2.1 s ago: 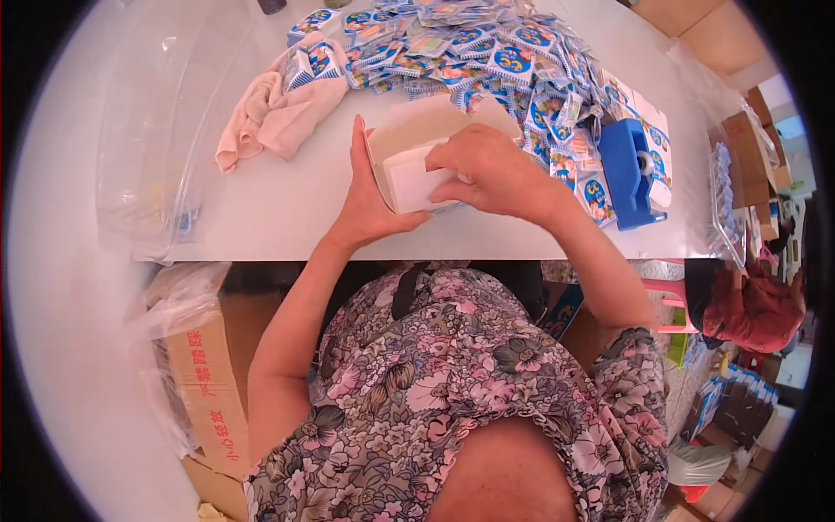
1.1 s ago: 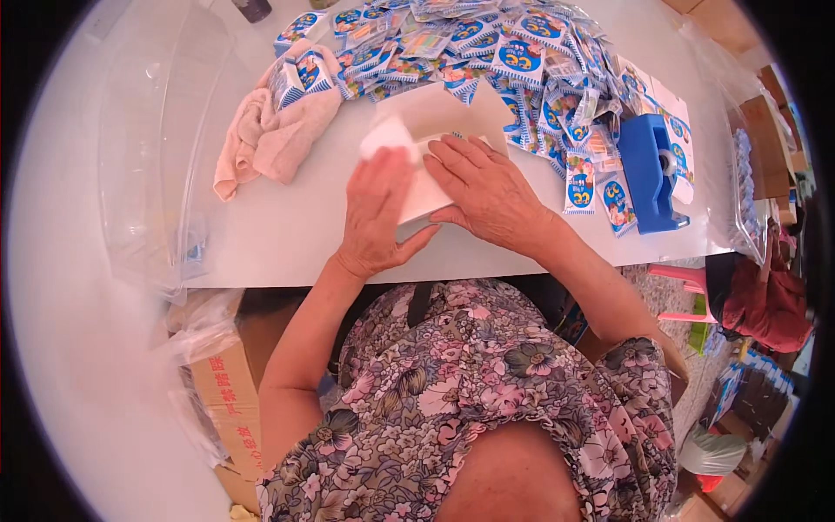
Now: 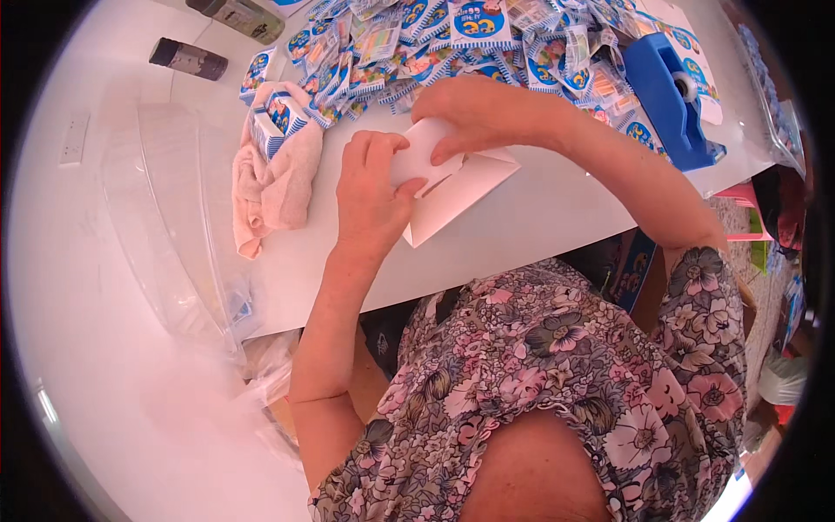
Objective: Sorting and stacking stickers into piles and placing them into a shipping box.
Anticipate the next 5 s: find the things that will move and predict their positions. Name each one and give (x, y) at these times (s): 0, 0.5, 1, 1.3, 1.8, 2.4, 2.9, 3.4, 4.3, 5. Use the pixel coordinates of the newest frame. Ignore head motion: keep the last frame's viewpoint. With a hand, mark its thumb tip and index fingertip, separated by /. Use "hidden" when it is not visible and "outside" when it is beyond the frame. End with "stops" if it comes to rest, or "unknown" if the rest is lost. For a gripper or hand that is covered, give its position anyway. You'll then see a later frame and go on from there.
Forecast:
white cardboard display box with blue print: (444, 180) (445, 187) (342, 215) (311, 217) (305, 224) stops
stack of blue and white sticker packets: hidden hidden hidden hidden (525, 205) (521, 201) (526, 209) (528, 231) (528, 222) (530, 218)
left hand: (415, 184)/(400, 150) (406, 190)/(368, 158) (398, 265)/(393, 253) (379, 259)/(358, 237) (501, 221)/(513, 186) (497, 219)/(511, 193) (500, 222)/(515, 209) (503, 227)/(518, 215) (510, 238)/(522, 219) (509, 236)/(523, 211)
right hand: (437, 155)/(422, 119) (458, 166)/(430, 114) (422, 207)/(400, 203) (555, 129)/(578, 94) (576, 168)/(575, 136) (548, 163)/(547, 156) (604, 104)/(592, 82) (560, 212)/(545, 198) (605, 132)/(585, 107) (571, 147)/(561, 125)

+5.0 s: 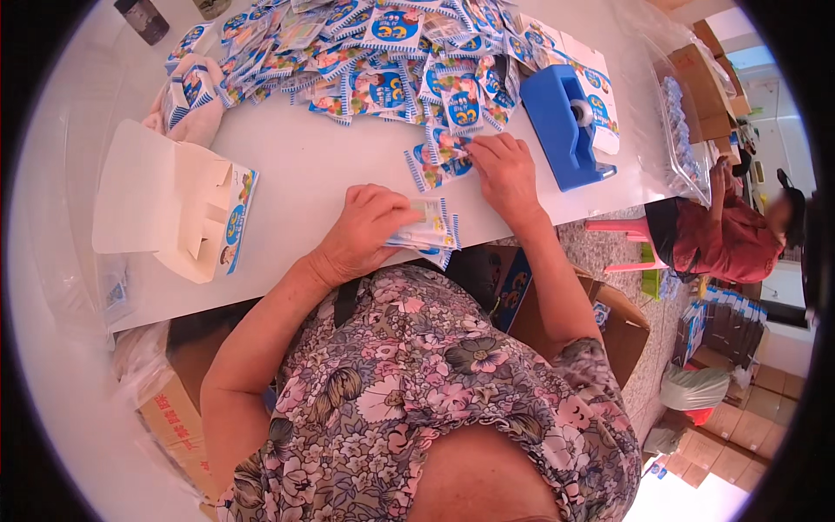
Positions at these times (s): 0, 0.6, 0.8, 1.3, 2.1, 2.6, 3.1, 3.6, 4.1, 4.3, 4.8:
stack of blue and white sticker packets: (421, 228) (424, 224) (426, 222) (418, 221) (410, 245) (410, 247) (412, 251) (414, 250) (415, 255) (414, 252) (415, 246)
right hand: (470, 163)/(463, 140) (444, 177)/(438, 164) (461, 136)/(473, 118) (404, 38)/outside (434, 217)/(414, 210) (414, 182)/(411, 152) (465, 159)/(429, 145) (440, 150)/(469, 134) (437, 152)/(445, 133) (452, 133)/(455, 116) (439, 171)/(448, 164)

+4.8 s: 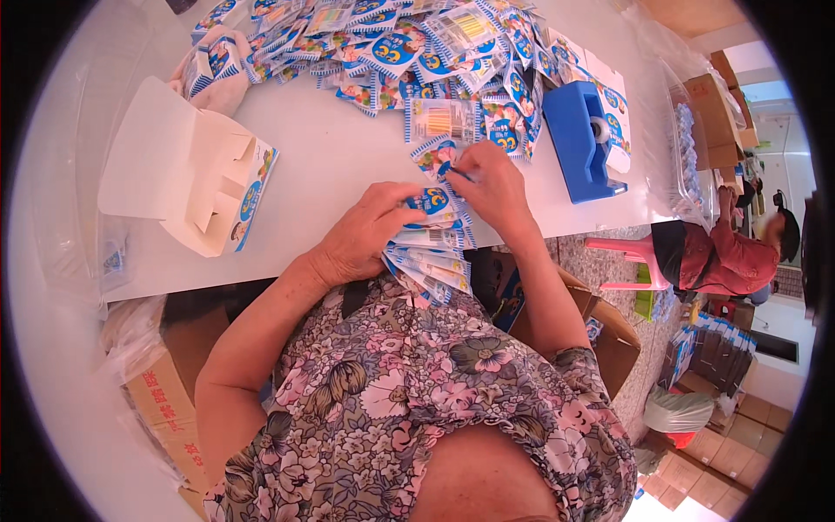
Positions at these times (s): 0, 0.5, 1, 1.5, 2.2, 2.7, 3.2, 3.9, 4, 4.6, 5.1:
stack of blue and white sticker packets: (429, 241) (431, 236) (431, 234) (419, 214) (449, 128) (489, 138) (416, 162) (433, 156) (430, 145) (429, 172) (458, 130)
left hand: (408, 247)/(424, 214) (407, 243)/(422, 213) (411, 240)/(423, 207) (421, 225)/(409, 173) (425, 192)/(377, 118) (430, 212)/(420, 190) (410, 186)/(392, 172) (436, 189)/(406, 113) (434, 184)/(395, 111) (443, 204)/(415, 126) (420, 236)/(349, 143)
right hand: (457, 171)/(466, 165) (450, 144)/(444, 126) (443, 163)/(443, 161) (431, 256)/(425, 173) (445, 174)/(459, 104) (484, 176)/(493, 132) (437, 202)/(425, 133) (433, 193)/(453, 110) (441, 187)/(453, 114) (422, 224)/(422, 128) (436, 144)/(434, 109)

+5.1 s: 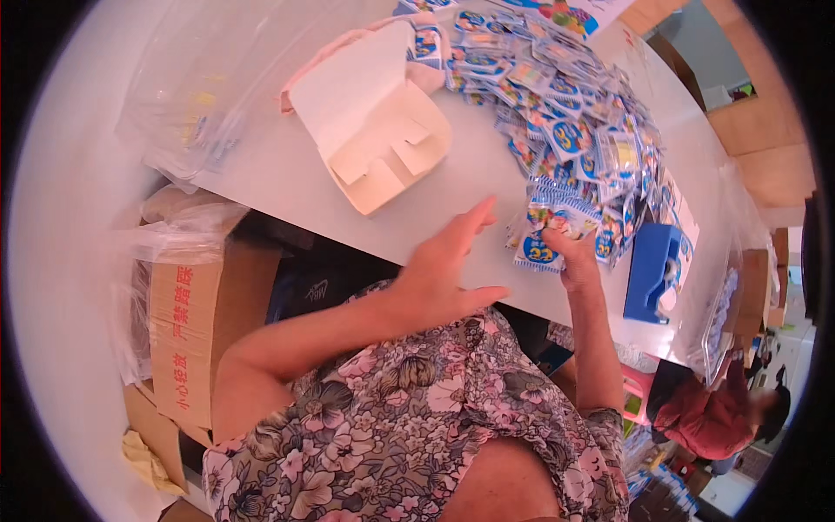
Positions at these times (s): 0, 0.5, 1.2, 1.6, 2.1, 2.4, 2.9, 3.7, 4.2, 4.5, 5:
white cardboard display box with blue print: (376, 130) (338, 161) (296, 187) (297, 182) (294, 173) (283, 170) (291, 170) (289, 169) (280, 173) (281, 172) (293, 149)
stack of blue and white sticker packets: (556, 227) (330, 180) (279, 207) (296, 203) (297, 191) (287, 188) (286, 197) (298, 185) (289, 190) (293, 190) (304, 165)
left hand: (490, 296)/(479, 196) (372, 231)/(290, 150) (327, 256)/(251, 177) (324, 254)/(253, 179) (332, 274)/(316, 217) (313, 280)/(304, 228) (300, 279)/(291, 251) (321, 271)/(313, 212) (324, 283)/(311, 222) (304, 272)/(300, 217) (345, 273)/(357, 228)
right hand: (536, 230)/(545, 199) (330, 190)/(339, 158) (284, 235)/(318, 174) (323, 193)/(334, 145) (351, 201)/(349, 192) (323, 217)/(319, 192) (299, 216)/(312, 191) (356, 195)/(344, 158) (336, 204)/(330, 193) (336, 197)/(331, 188) (514, 204)/(559, 168)

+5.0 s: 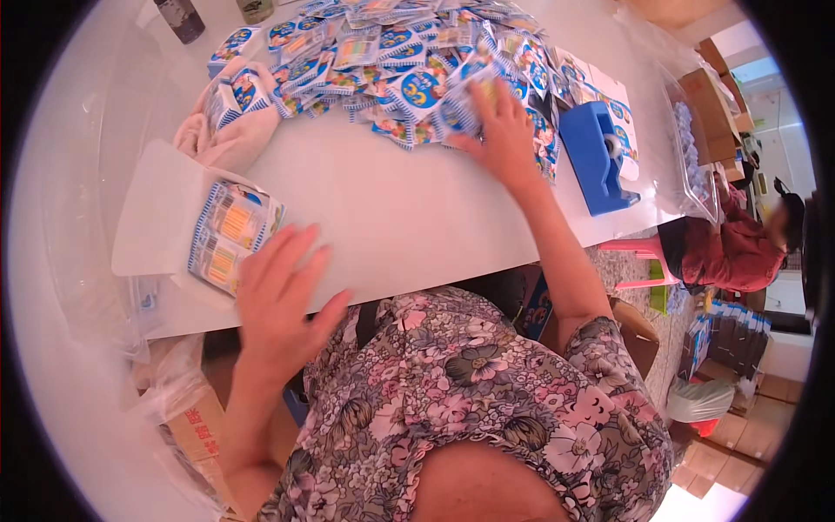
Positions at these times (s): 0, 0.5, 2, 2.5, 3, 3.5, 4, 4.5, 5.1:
stack of blue and white sticker packets: hidden (438, 213) (424, 258) (431, 248) (419, 239) (421, 251) (435, 254) (442, 241) (440, 229)
left hand: (335, 292)/(319, 248) (426, 253)/(428, 207) (402, 265)/(411, 254) (412, 258)/(417, 244) (402, 248)/(416, 243) (407, 257)/(414, 251) (401, 265)/(417, 245) (416, 245)/(427, 231) (413, 246)/(429, 218)
right hand: (451, 139)/(472, 85) (458, 219)/(448, 201) (448, 200)/(438, 184) (437, 178)/(431, 164) (443, 199)/(435, 186) (449, 240)/(435, 227) (489, 207)/(483, 190) (455, 204)/(434, 184) (476, 105)/(479, 101)

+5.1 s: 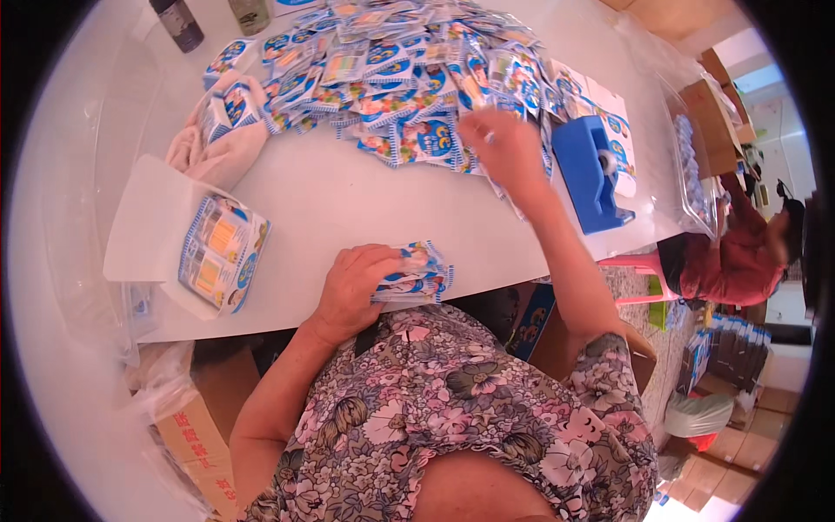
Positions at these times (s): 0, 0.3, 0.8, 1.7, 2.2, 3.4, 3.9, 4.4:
stack of blue and white sticker packets: (412, 274) (411, 275) (408, 275) (423, 282) (456, 274) stops
left hand: (386, 290)/(399, 264) (389, 290)/(403, 262) (384, 285)/(393, 261) (406, 296)/(417, 264) (432, 288)/(452, 253) (428, 291)/(452, 255) (430, 294)/(452, 261) (437, 294)/(457, 254)
right hand: (451, 142)/(455, 136) (468, 123)/(469, 113) (480, 118)/(477, 100) (520, 178)/(509, 153) (515, 184)/(509, 162) (548, 186)/(553, 173) (516, 179)/(522, 157) (478, 229)/(482, 212)

